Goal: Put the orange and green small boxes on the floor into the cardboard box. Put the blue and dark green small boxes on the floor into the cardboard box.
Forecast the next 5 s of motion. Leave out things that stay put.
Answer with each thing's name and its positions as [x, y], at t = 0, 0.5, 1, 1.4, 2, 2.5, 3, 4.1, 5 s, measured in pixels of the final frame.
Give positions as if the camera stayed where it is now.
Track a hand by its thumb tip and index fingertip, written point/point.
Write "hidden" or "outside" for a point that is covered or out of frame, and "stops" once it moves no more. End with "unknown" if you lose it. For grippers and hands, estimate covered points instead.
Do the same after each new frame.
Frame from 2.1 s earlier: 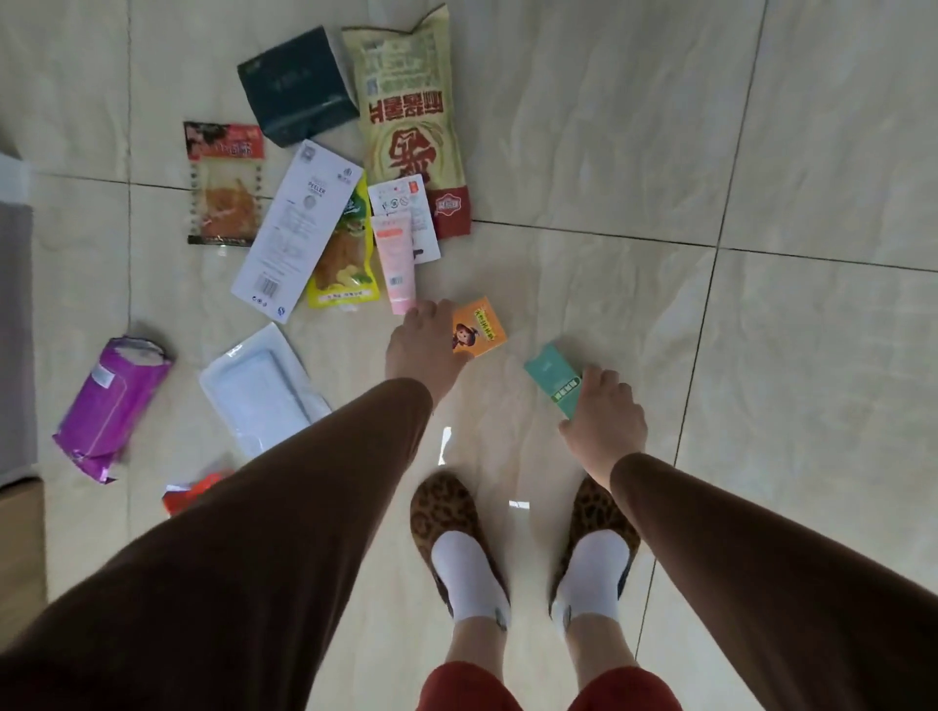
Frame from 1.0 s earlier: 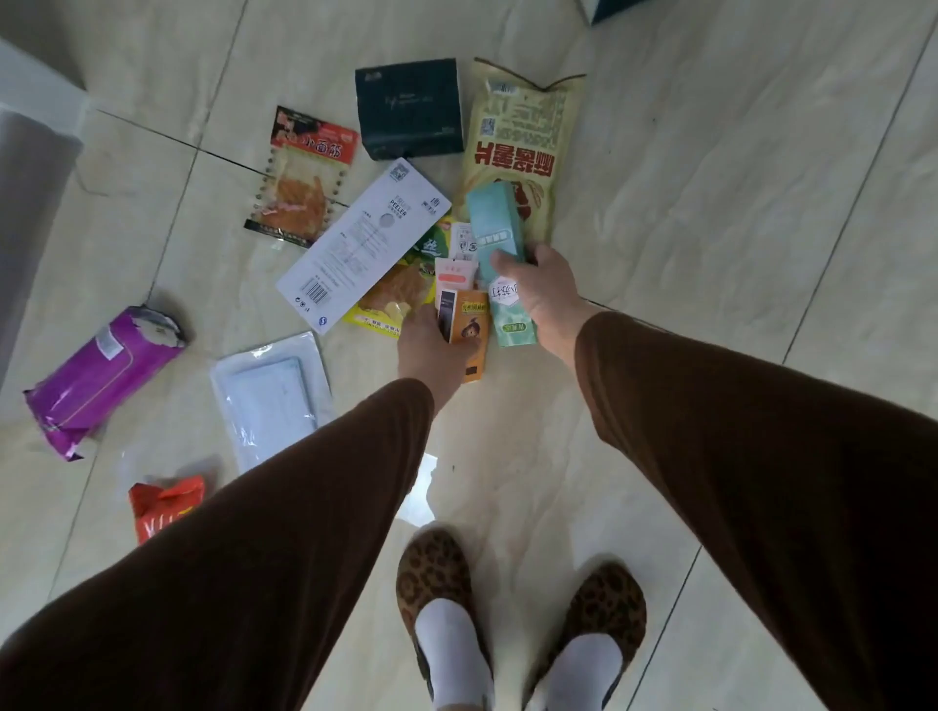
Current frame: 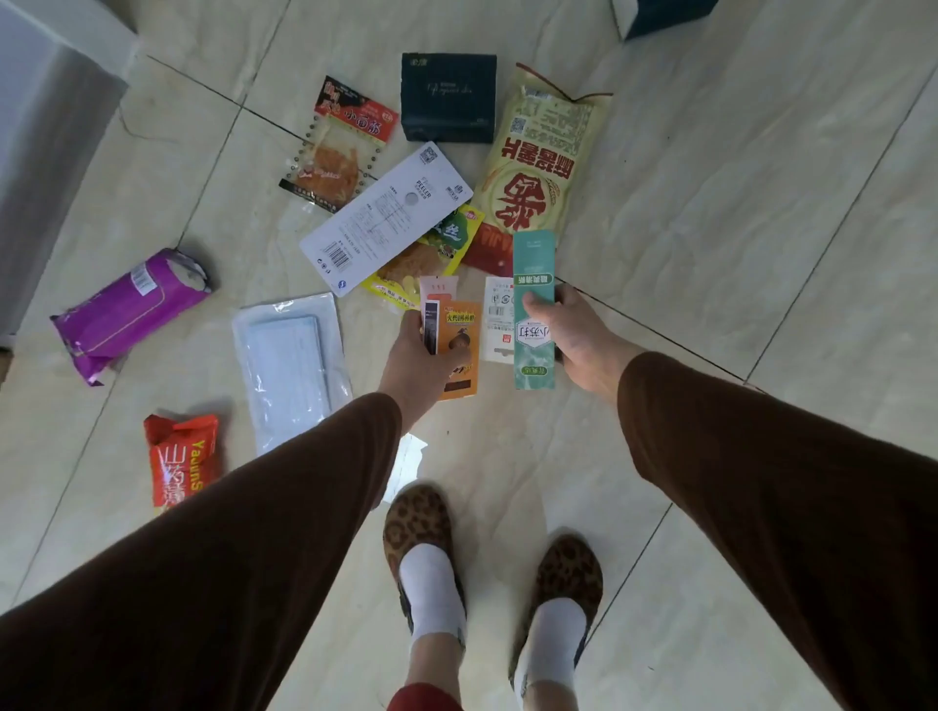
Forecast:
small orange box: [454, 349] [365, 442] [48, 618] outside outside outside outside outside outside
long teal green box: [533, 309] [426, 423] outside outside outside outside outside outside hidden
pink tube: [437, 292] [177, 471] outside outside outside outside outside outside hidden
small white printed packet: [500, 320] [439, 405] hidden hidden hidden hidden hidden hidden hidden
left hand: [469, 346]/[445, 328] [291, 534]/[257, 504] outside outside outside outside outside outside outside
right hand: [518, 300]/[520, 300] [381, 433]/[407, 412] outside outside outside outside outside outside outside

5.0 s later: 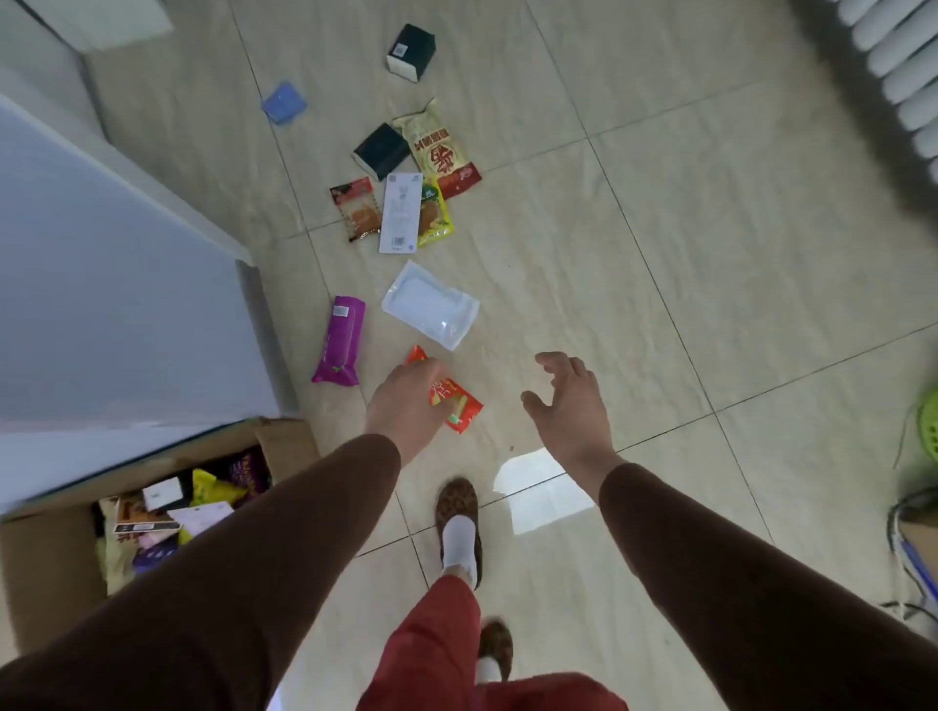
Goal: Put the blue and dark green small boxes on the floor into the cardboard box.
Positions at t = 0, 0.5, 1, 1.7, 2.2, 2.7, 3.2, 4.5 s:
small blue packet: [283, 103] [283, 103] [283, 103] [283, 103] [283, 103] [284, 101] [328, 112] [389, 135]
dark green tissue pack: [410, 53] [410, 53] [410, 53] [410, 53] [410, 53] [406, 73] [418, 78] [423, 84]
dark green tissue pack: [381, 151] [381, 151] [381, 151] [381, 151] [381, 151] [381, 151] [381, 151] [377, 119]
beige and red chip bag: [437, 151] [437, 151] [437, 151] [437, 151] [437, 151] [437, 151] [437, 151] [427, 80]
left hand: [451, 400]/[446, 379] [511, 245]/[502, 230] [513, 118]/[493, 102] [400, 64]/[386, 62] [341, 89]/[328, 87] [289, 110]/[273, 94] [324, 108]/[322, 110] [390, 129]/[370, 135]
right hand: [529, 394]/[538, 358] [588, 218]/[587, 193] [562, 81]/[556, 64] [420, 8]/[413, 3] [402, 31]/[383, 28] [405, 69]/[385, 56] [407, 79]/[411, 60] [418, 78]/[413, 71]

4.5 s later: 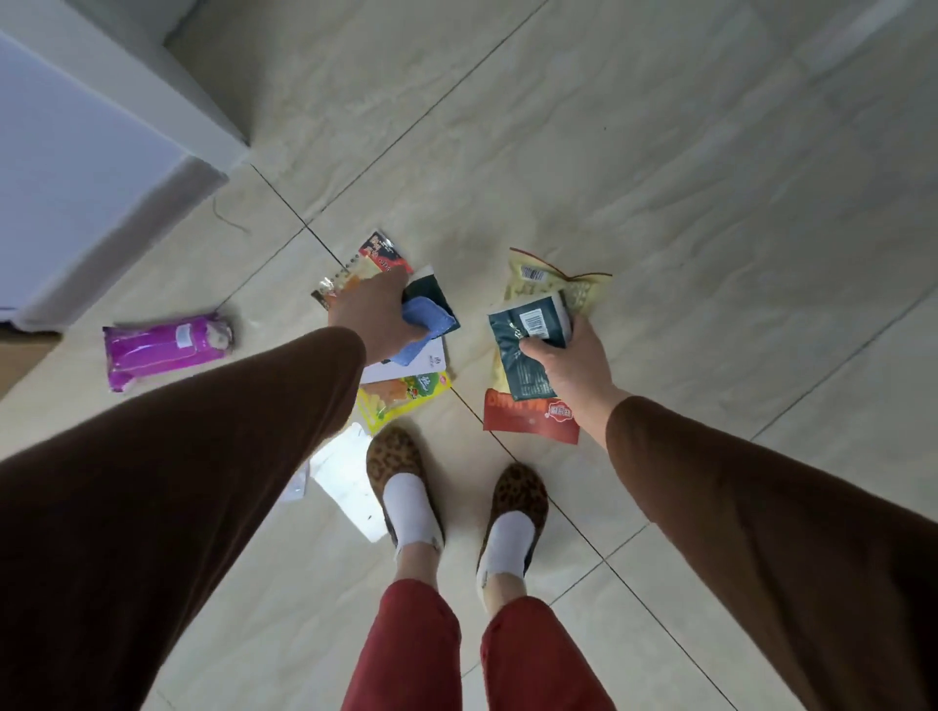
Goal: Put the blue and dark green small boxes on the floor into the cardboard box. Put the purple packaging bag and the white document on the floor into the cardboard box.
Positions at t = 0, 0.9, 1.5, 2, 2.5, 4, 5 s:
small blue packet: [422, 325] outside outside outside outside hidden outside
dark green tissue pack: [531, 346] [59, 650] outside outside outside outside outside
dark green tissue pack: [429, 301] outside outside outside outside outside outside
beige and red chip bag: [542, 349] [55, 674] outside outside outside outside outside
left hand: [422, 329]/[402, 300] outside outside outside outside outside outside
right hand: [519, 344]/[537, 326] outside outside outside outside outside outside

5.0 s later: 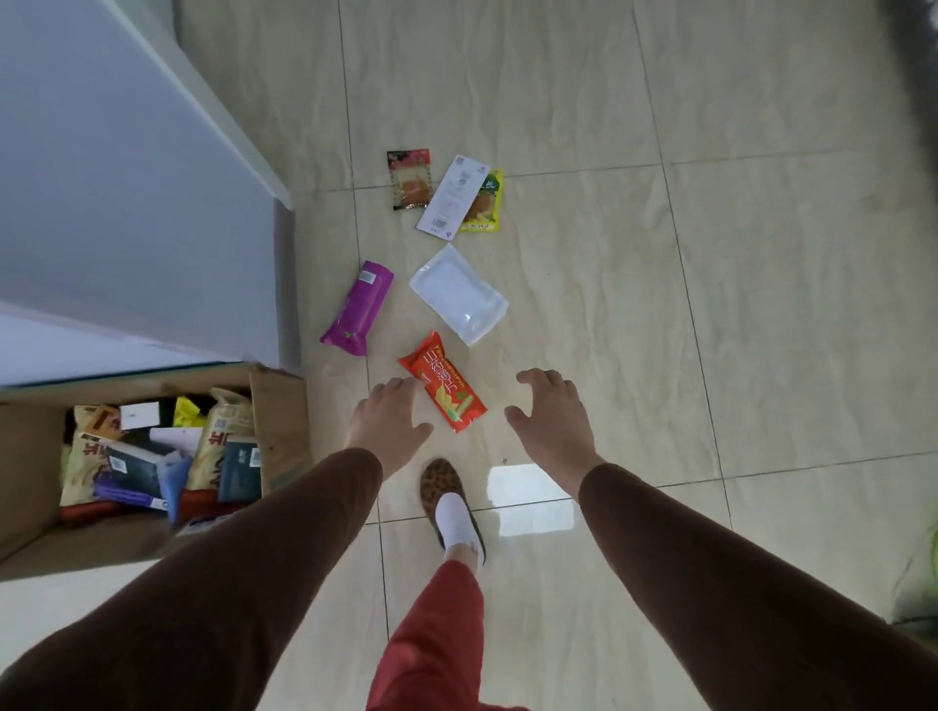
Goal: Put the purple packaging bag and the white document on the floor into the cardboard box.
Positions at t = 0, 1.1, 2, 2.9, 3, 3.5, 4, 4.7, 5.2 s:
clear snack packet with red top: [410, 177] [410, 177] [415, 180] [389, 298] [385, 297] [381, 311] [377, 384] [377, 422] [320, 486]
white peeler card package: [453, 196] [453, 196] [440, 194] [447, 294] [447, 294] [462, 294] [439, 364] [429, 391] [388, 439]
yellow snack packet: [482, 204] [482, 204] [440, 198] [429, 300] [430, 302] [459, 306] [439, 379] [426, 409] [387, 467]
purple packaging bag: [359, 308] [359, 308] [359, 308] [359, 301] [359, 301] [360, 318] [355, 397] [357, 435] [296, 504]
white plastic mask packet: [459, 293] [459, 293] [459, 293] [458, 279] [452, 282] [470, 297] [436, 376] [430, 403] [389, 451]
red yam chip bag: [443, 383] [443, 383] [443, 383] [443, 383] [443, 383] [443, 383] hidden hidden [422, 425]
left hand: [429, 420]/[422, 383] [412, 211]/[397, 198] [421, 204]/[409, 200] [390, 312]/[374, 307] [380, 313]/[369, 309] [384, 322]/[358, 311] [377, 398]/[353, 387] [380, 437]/[356, 427] [321, 506]/[290, 489]
right hand: [514, 406]/[520, 374] [457, 195]/[502, 205] [434, 204]/[452, 196] [446, 304]/[453, 293] [448, 302]/[456, 295] [456, 306]/[459, 297] [426, 373]/[432, 367] [422, 404]/[427, 396] [362, 462]/[397, 442]

